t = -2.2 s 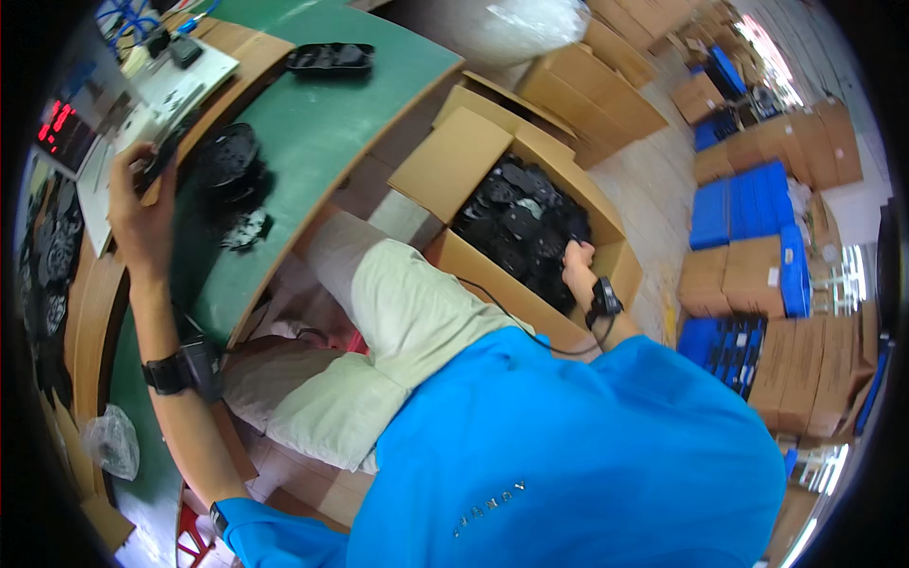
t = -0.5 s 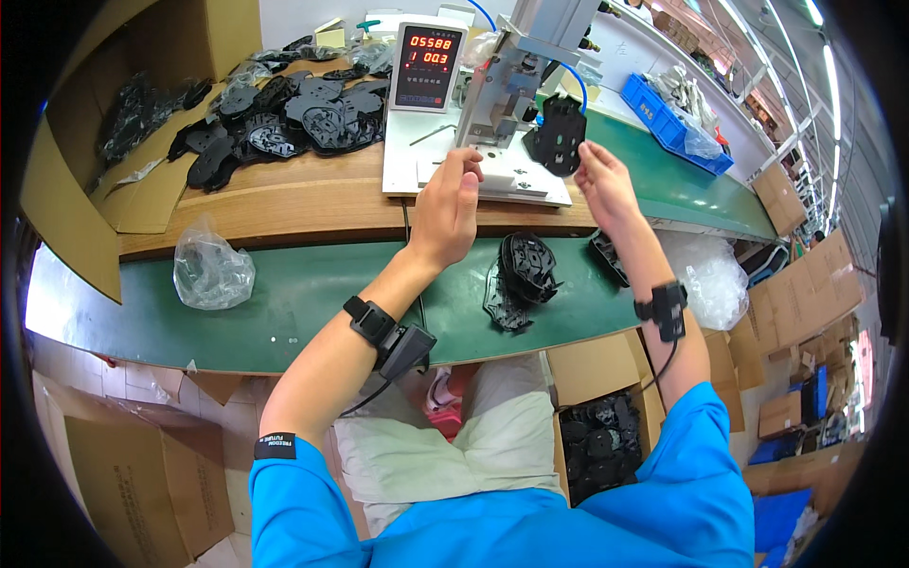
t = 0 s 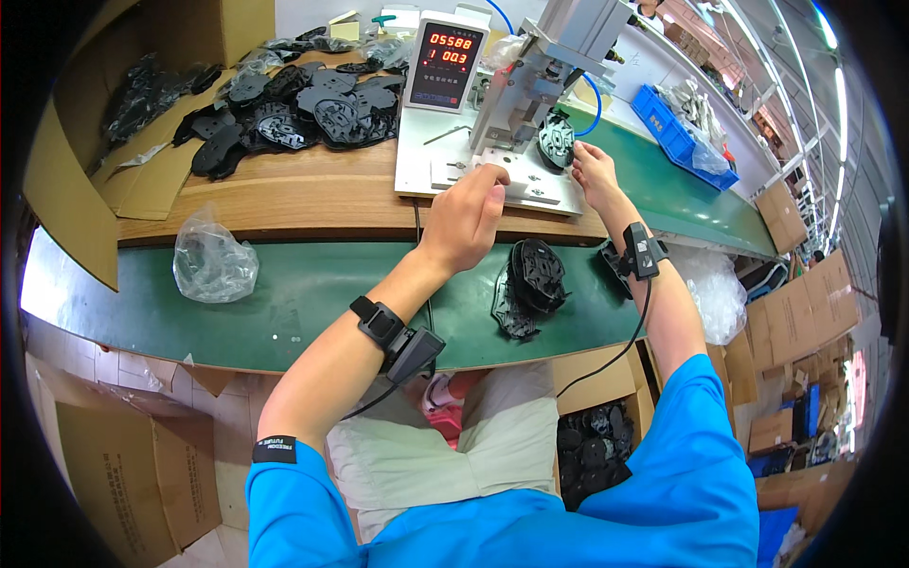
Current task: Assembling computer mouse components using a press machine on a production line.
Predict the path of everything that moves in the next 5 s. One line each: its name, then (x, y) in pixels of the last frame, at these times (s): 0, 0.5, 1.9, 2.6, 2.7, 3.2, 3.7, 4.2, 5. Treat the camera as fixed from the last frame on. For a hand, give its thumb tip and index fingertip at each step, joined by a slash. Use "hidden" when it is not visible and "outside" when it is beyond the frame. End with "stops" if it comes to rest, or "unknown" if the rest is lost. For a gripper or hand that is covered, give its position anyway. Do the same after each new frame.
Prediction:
black plastic mouse base plate: (555, 139) (552, 137) (553, 139) (554, 139) (553, 139) (554, 138) (557, 138) (550, 147) (491, 192)
left hand: (498, 186)/(503, 181) (500, 190)/(500, 195) (500, 194)/(502, 203) (505, 195)/(504, 204) (504, 195)/(503, 204) (499, 193)/(499, 206) (501, 193)/(503, 204) (498, 195)/(500, 202) (490, 181)/(479, 165)
right hand: (572, 142)/(572, 143) (568, 140)/(565, 137) (571, 147)/(566, 139) (572, 142)/(568, 140) (570, 145)/(567, 142) (570, 146)/(570, 140) (570, 150)/(571, 144) (562, 155)/(566, 151) (544, 270)/(552, 236)

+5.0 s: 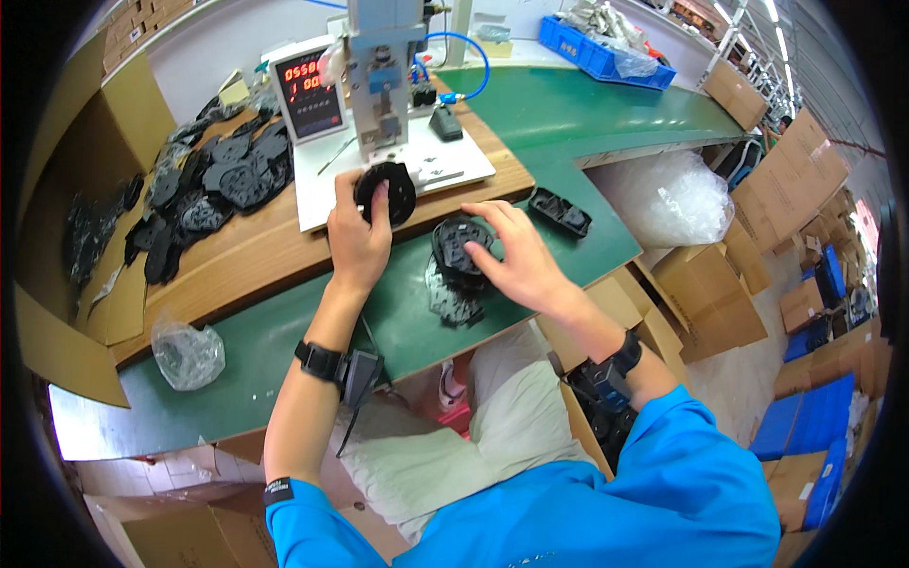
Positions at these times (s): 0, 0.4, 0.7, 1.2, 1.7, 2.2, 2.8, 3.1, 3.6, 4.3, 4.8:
black plastic mouse base plate: (388, 195) (392, 211) (394, 234) (396, 234) (424, 263) (419, 265) (410, 264) (414, 263) (417, 267) stops
black plastic mouse base plate: (462, 244) (469, 255) (484, 220) (453, 184) (468, 107) (449, 104) (425, 138) (425, 138) (427, 135) (451, 109) (441, 114)
left hand: (383, 185)/(367, 174) (379, 203)/(368, 175) (372, 193)/(415, 175) (393, 184)/(433, 182) (438, 211)/(453, 187) (427, 219)/(446, 209) (419, 220)/(436, 217) (427, 221)/(440, 216) (425, 225)/(438, 223) stops
right hand: (471, 247)/(468, 211) (472, 290)/(468, 253) (497, 247)/(493, 225) (480, 181)/(468, 149) (475, 106)/(487, 106) (462, 93)/(466, 90) (421, 125)/(443, 117) (416, 145)/(431, 124) (419, 144)/(431, 119) (462, 100)/(464, 105) (447, 104)/(454, 115)

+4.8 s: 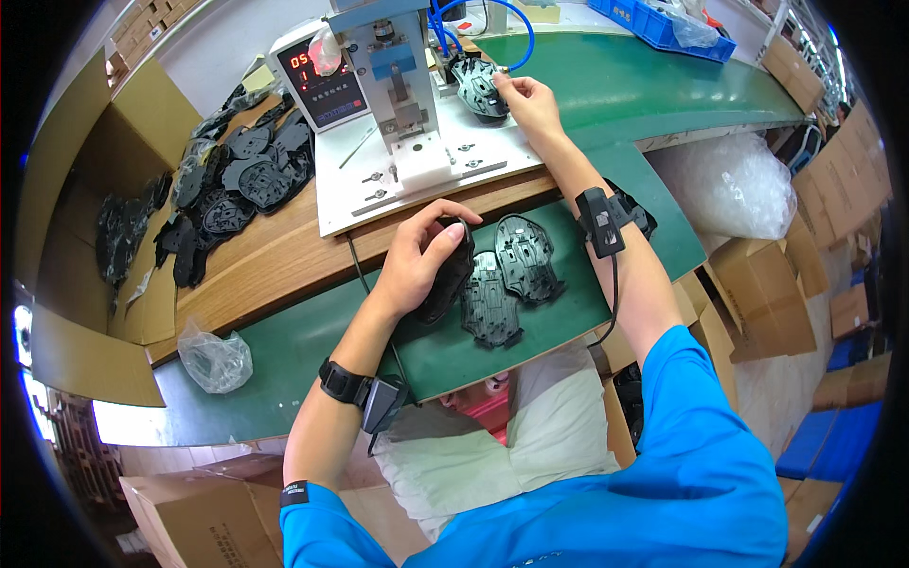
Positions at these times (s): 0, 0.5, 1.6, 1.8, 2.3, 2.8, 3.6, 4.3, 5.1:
black plastic mouse base plate: (480, 87) (486, 83) (487, 88) (487, 86) (491, 83) (490, 85) (467, 211) (463, 216) (466, 247)
black plastic mouse base plate: (527, 258) (527, 258) (527, 258) (527, 258) (527, 258) (527, 258) (527, 258) (553, 254) (540, 233)
left hand: (460, 229)/(472, 223) (463, 228)/(475, 221) (467, 231)/(479, 228) (467, 228)/(479, 226) (466, 227)/(478, 224) (465, 217)/(467, 222) (428, 180)/(447, 169) (433, 176)/(456, 167) (452, 203)/(483, 202)
right hand: (487, 75)/(496, 86) (506, 79)/(502, 89) (511, 74)/(502, 89) (509, 75)/(502, 91) (510, 74)/(499, 90) (509, 73)/(501, 87) (504, 214)/(509, 216) (565, 286)/(563, 256) (560, 263)/(564, 257)

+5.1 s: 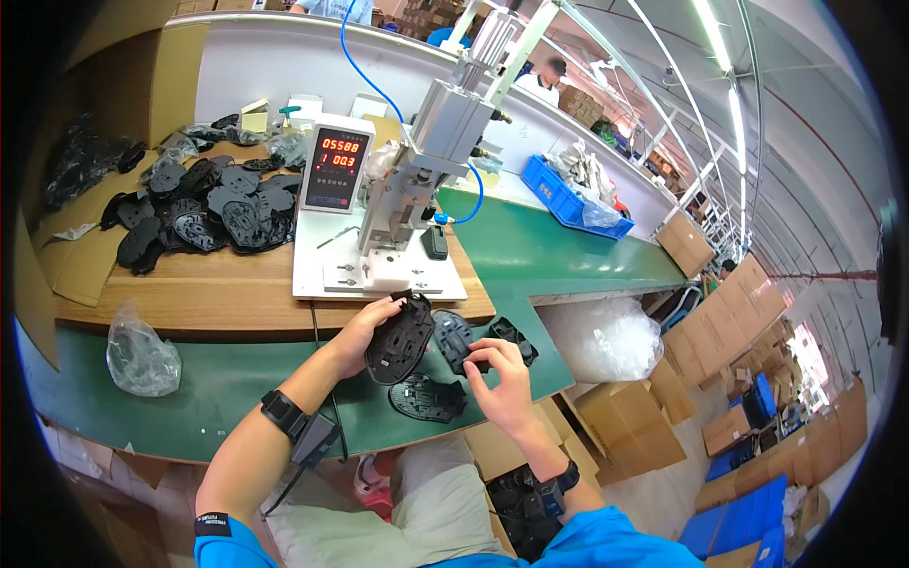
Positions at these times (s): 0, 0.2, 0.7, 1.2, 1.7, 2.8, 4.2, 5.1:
black plastic mouse base plate: (399, 339) (399, 337) (413, 354) (414, 335) (418, 342) (417, 341) (414, 340) (416, 334)
black plastic mouse base plate: (454, 342) (441, 354) (453, 323) (480, 240) (448, 221) stops
left hand: (400, 303)/(419, 310) (397, 295)/(417, 304) (421, 316)/(431, 315) (415, 299)/(423, 299) (419, 305)/(427, 306) (420, 304)/(425, 306) (418, 305)/(425, 304) (413, 296)/(421, 303)
right hand: (468, 365)/(472, 361) (463, 369)/(459, 360) (463, 303)/(469, 274) (496, 224)/(496, 219) (456, 199)/(454, 197) (461, 209)/(454, 211) (461, 211)/(458, 210) (457, 219)/(456, 220)

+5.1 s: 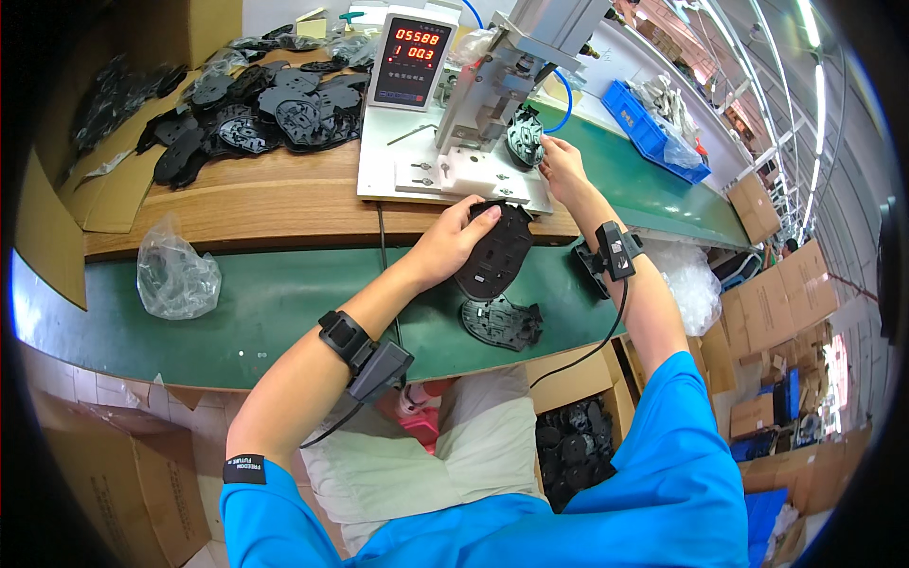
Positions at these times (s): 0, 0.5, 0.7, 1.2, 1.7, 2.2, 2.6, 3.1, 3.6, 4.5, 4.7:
black plastic mouse base plate: (494, 251) (501, 237) (501, 245) (487, 236) (485, 232) (492, 238) stops
black plastic mouse base plate: (524, 136) (526, 270) (497, 298) hidden hidden hidden hidden hidden hidden hidden hidden
black plastic mouse base plate: (501, 322) (501, 322) (501, 322) (508, 305) (562, 220) (527, 138) stops
left hand: (496, 208)/(502, 218) (498, 187)/(512, 197) (503, 197)/(511, 203) (485, 179)/(498, 193) (479, 179)/(489, 195) (486, 193)/(497, 191) (489, 188)/(498, 196) (490, 191)/(499, 196) (490, 190)/(499, 198) stops
right hand: (540, 135)/(539, 136) (539, 249)/(538, 231) (528, 298)/(535, 262) (542, 298)/(555, 273) (578, 203)/(585, 185) (527, 117)/(529, 102) (541, 126)/(540, 124) stops

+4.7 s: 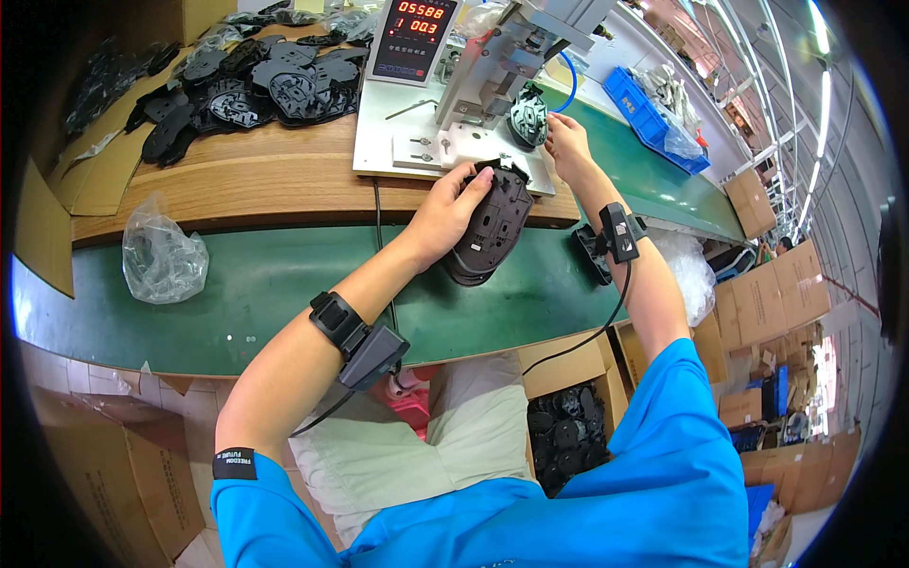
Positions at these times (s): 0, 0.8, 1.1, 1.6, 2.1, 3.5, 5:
black plastic mouse base plate: (527, 116) (534, 117) (566, 160) (471, 215) (472, 246) hidden hidden
left hand: (491, 167)/(497, 184) (495, 168)/(501, 185) (497, 180)/(497, 196) (450, 156)/(479, 170) (490, 176)/(510, 186) (470, 185)/(482, 197) (262, 117)/(258, 113)
right hand: (544, 112)/(542, 113) (544, 118)/(552, 115) (587, 175)/(581, 157) (493, 233)/(521, 212) (467, 249)/(522, 216) (589, 397)/(606, 383) (304, 189)/(311, 138)

